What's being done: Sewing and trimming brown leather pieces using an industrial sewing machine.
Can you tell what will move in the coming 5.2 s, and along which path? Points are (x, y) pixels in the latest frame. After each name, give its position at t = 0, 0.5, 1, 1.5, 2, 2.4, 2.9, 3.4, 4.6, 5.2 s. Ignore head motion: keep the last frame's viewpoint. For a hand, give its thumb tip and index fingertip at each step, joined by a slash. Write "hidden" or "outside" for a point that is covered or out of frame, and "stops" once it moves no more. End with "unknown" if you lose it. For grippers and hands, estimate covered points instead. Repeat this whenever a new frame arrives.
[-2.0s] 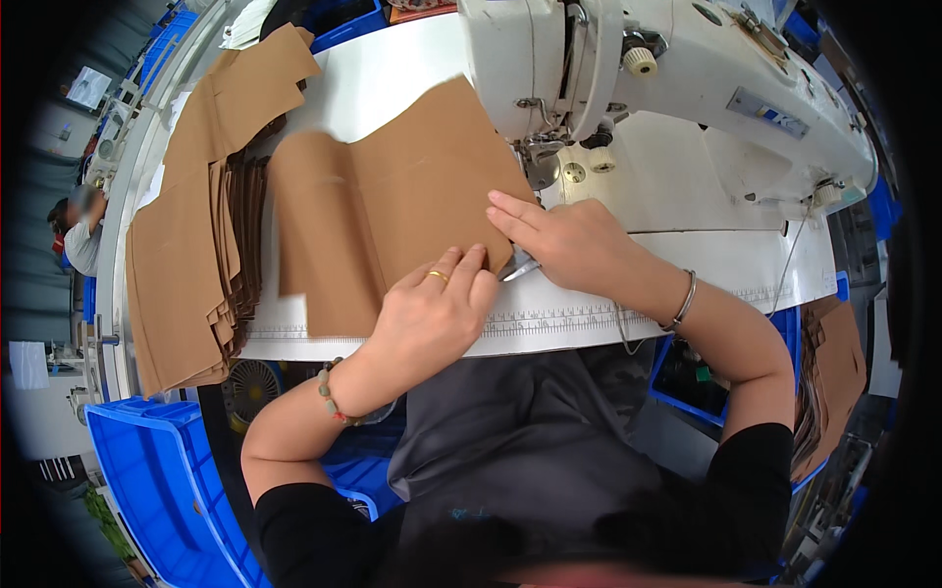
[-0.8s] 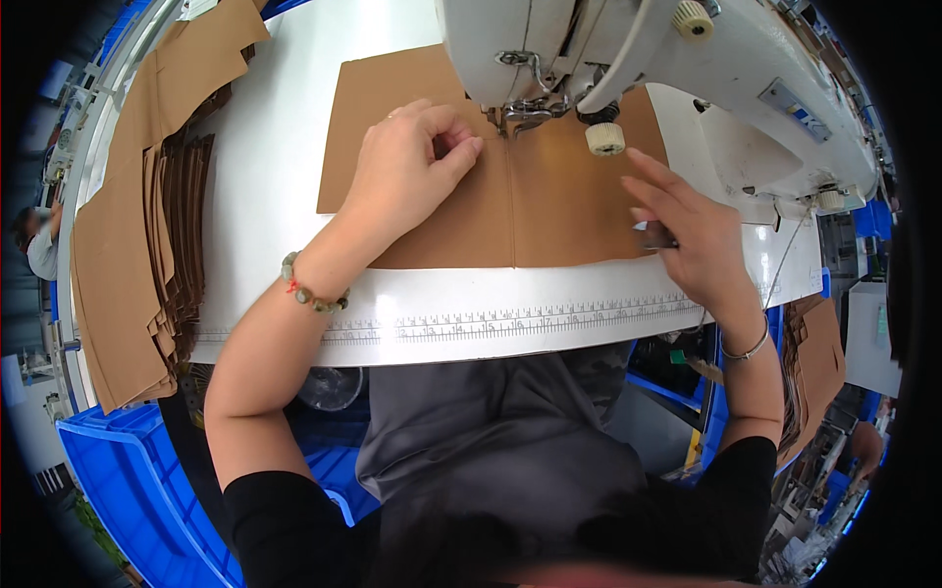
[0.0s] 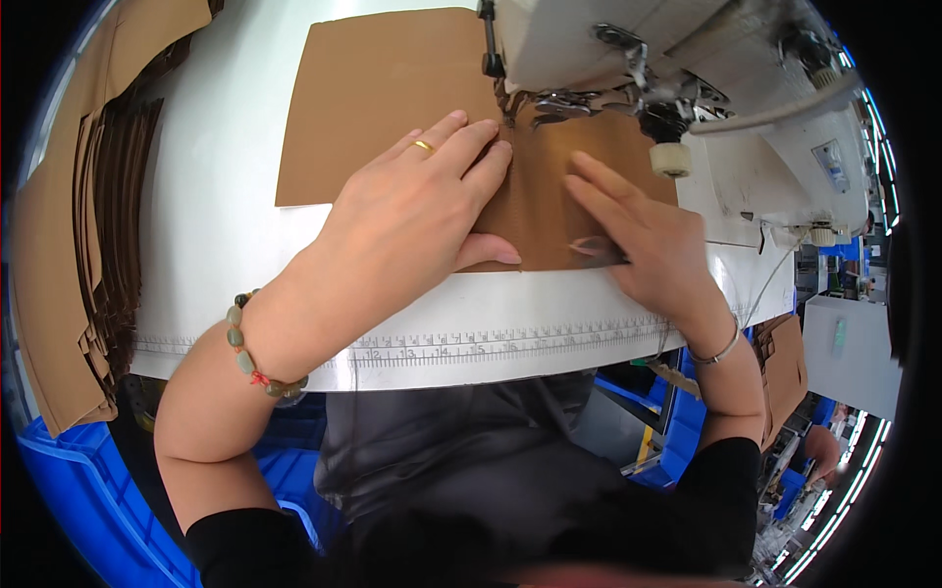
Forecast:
red-handled thread snips: (598, 248) hidden hidden hidden hidden hidden (558, 194) (527, 213) (585, 165) (621, 181)
brown leather piece: (508, 151) (513, 148) (520, 147) (520, 141) (519, 142) (505, 135) (491, 139) (476, 139) (483, 122) (427, 155)
left hand: (502, 252)/(501, 144) (504, 256)/(505, 141) (516, 257)/(489, 152) (513, 255)/(483, 152) (510, 255)/(505, 137) (500, 250)/(493, 136) (496, 251)/(491, 136) (487, 250)/(478, 132) (492, 223)/(478, 116) (423, 289)/(411, 179)
right hand: (593, 241)/(575, 178) (880, 203)/(885, 205) (867, 220)/(853, 230) (864, 223)/(851, 225) (861, 233)/(850, 226) (844, 248)/(834, 241) (566, 177)/(535, 124) (541, 182)/(523, 154) (578, 165)/(578, 156) (587, 187)/(576, 171)

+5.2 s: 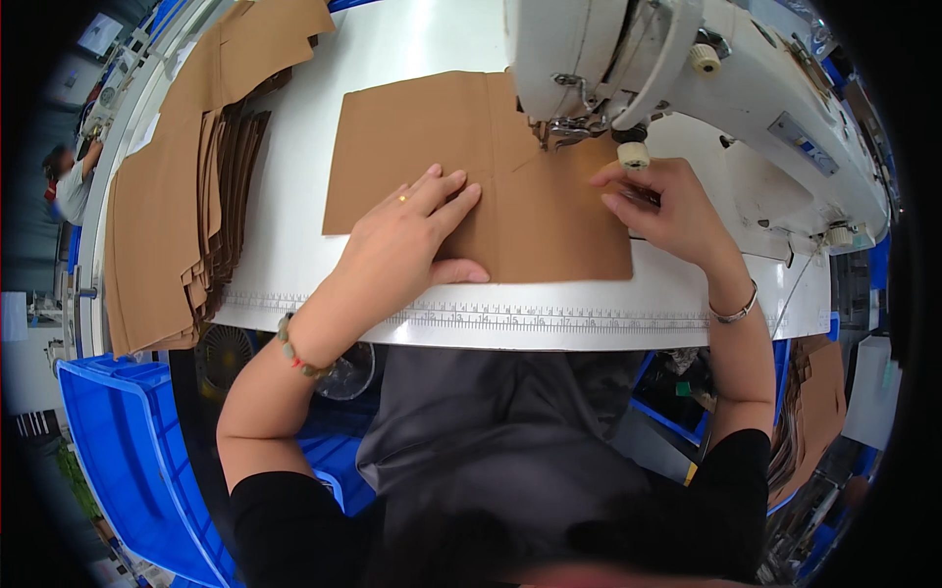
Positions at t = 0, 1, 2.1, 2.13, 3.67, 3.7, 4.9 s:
red-handled thread snips: (639, 193) (437, 257) (464, 241) (463, 239) (468, 283) (468, 285) (628, 281)
brown leather piece: (490, 176) (425, 257) (438, 252) (437, 251) (153, 225) stops
brown leather piece: (250, 51) (250, 51) (250, 51) (250, 51) (250, 51) (250, 51) (476, 175)
left hand: (477, 276)/(473, 189) (391, 254)/(381, 249) (260, 349)/(253, 346) (260, 347)/(256, 345) (225, 110)/(198, 77) (260, 98)/(235, 54) (465, 281)/(467, 214)
right hand: (610, 198)/(603, 186) (442, 268)/(450, 251) (464, 251)/(469, 234) (464, 251)/(469, 234) (452, 293)/(459, 257) (451, 292)/(460, 258) (633, 266)/(618, 220)

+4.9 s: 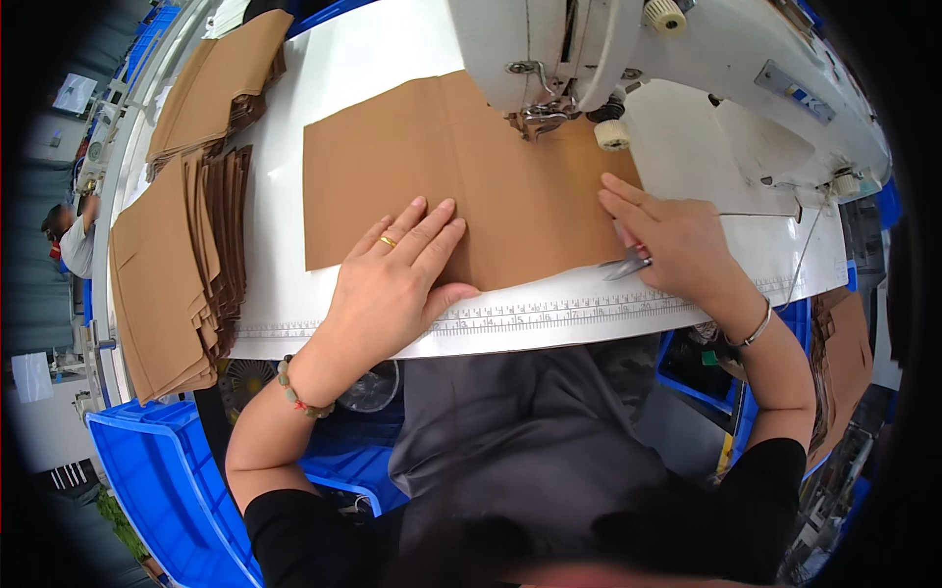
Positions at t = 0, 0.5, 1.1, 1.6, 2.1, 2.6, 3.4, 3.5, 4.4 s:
red-handled thread snips: (631, 263) (688, 252) hidden hidden hidden hidden (573, 188) stops
brown leather piece: (459, 179) (529, 164) (517, 161) (518, 162) stops
left hand: (463, 289)/(454, 222) (531, 272)/(525, 192) (541, 256)/(530, 179) (550, 246)/(527, 183) (551, 245)/(525, 182) (543, 249)/(535, 178) (532, 249)/(523, 174) stops
right hand: (635, 245)/(611, 201) (693, 233)/(666, 191) unknown

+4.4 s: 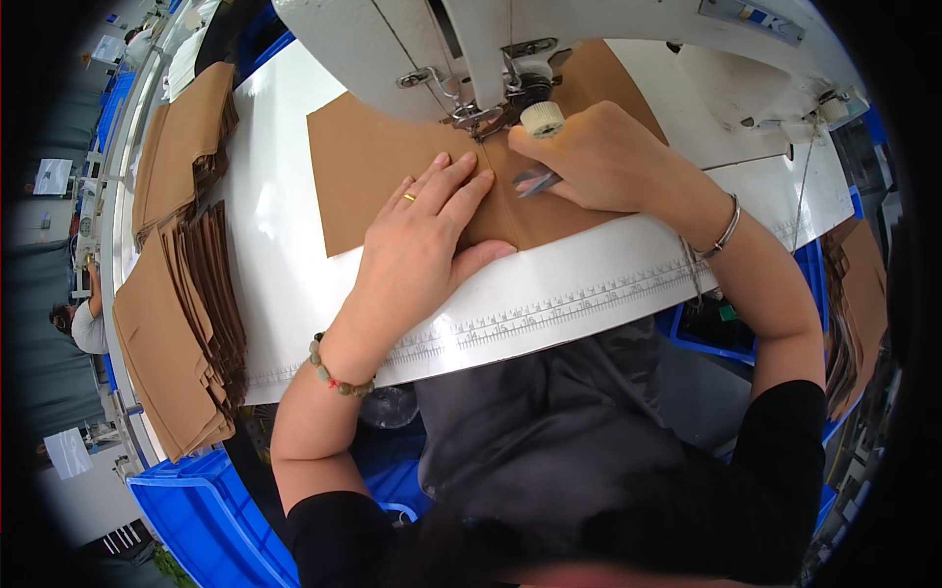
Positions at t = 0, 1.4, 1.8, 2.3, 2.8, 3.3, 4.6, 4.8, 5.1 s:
red-handled thread snips: (539, 179) (590, 171) (500, 206) (446, 239) (423, 279) (417, 282) (430, 251) (430, 254) (452, 283)
brown leather piece: (483, 157) (445, 172) (394, 293) (397, 287) (401, 291) (400, 289) (403, 287) (401, 291) (386, 267)
left hand: (505, 250)/(482, 174) (473, 273)/(448, 201) (416, 366)/(385, 311) (386, 277)/(376, 276) (378, 278)/(387, 275) (377, 276)/(380, 281) (301, 400)/(317, 413) (326, 372)/(356, 387) (305, 325)/(312, 352)
right hand: (521, 193)/(521, 145) (556, 175)/(559, 158) (509, 223)/(501, 193) (451, 249)/(454, 228) (437, 283)/(439, 264) (435, 285)/(438, 272) (436, 253)/(418, 240) (436, 257)/(421, 239) (449, 310)/(433, 265)

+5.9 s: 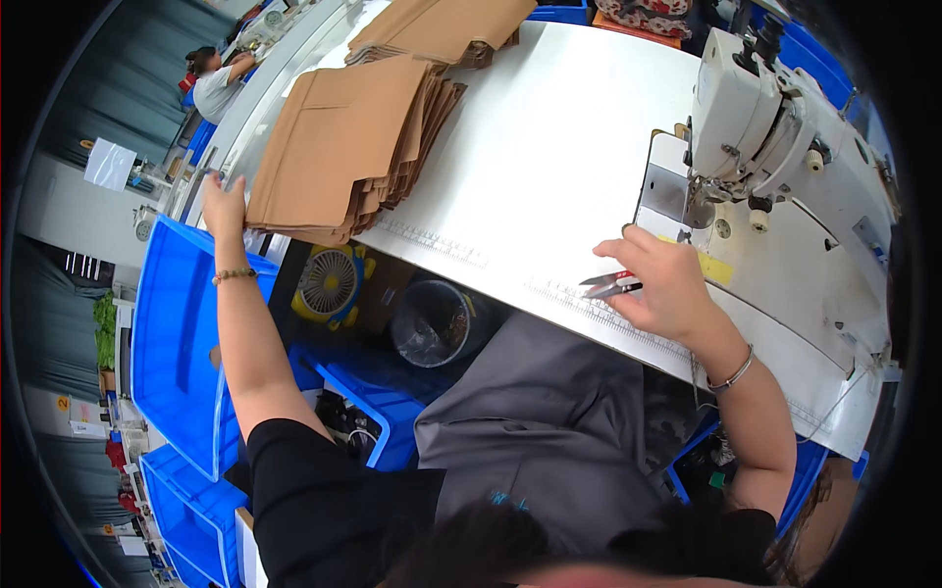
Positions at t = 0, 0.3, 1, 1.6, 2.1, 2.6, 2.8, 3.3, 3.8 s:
red-handled thread snips: (614, 284) (616, 301) (604, 313) (600, 326) (643, 293) (684, 285) (702, 265) (792, 326) hidden
brown leather piece: (439, 24) (439, 24) (458, 8) outside (583, 155) (561, 204) (579, 200) (669, 225) (689, 217)
left hand: (240, 169)/(225, 168) (408, 39)/(399, 30) (491, 31)/(482, 34) outside (609, 271)/(620, 257) (541, 315)/(552, 237) (557, 307)/(569, 231) (645, 307)/(668, 235) (667, 299)/(687, 232)
right hand: (605, 295)/(603, 256) (607, 300)/(608, 267) (603, 308)/(615, 287) (601, 307)/(608, 282) (655, 273)/(659, 256) (694, 261)/(677, 247) (717, 256)/(699, 233) (800, 314)/(790, 280) unknown

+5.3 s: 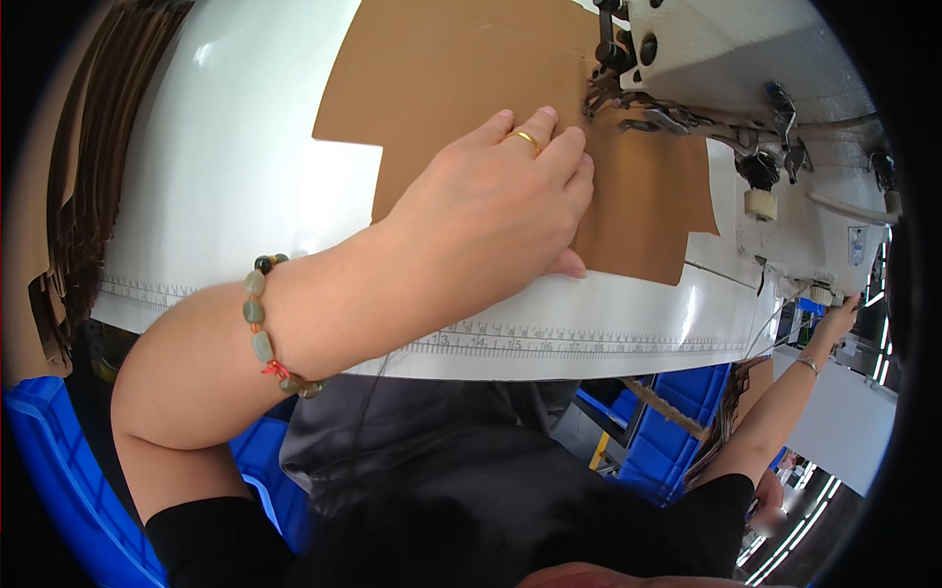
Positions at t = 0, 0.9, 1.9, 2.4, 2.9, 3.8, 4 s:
red-handled thread snips: hidden hidden (596, 201) (592, 195) (595, 190) (624, 226) (563, 214)
brown leather piece: (580, 140) (586, 137) (567, 141) (572, 140) (571, 132) (432, 232) (415, 252)
left hand: (566, 254)/(573, 161) (562, 254)/(578, 162) (538, 258)/(559, 151) (539, 254)/(565, 153) (541, 242)/(562, 140) (416, 420)/(409, 308) (410, 316)/(402, 250)
right hand: (854, 290)/(844, 293) (839, 298)/(832, 289) (601, 190)/(606, 162) (585, 189)/(607, 159) (594, 184)/(603, 149) (609, 234)/(632, 217) (569, 229)/(592, 195)

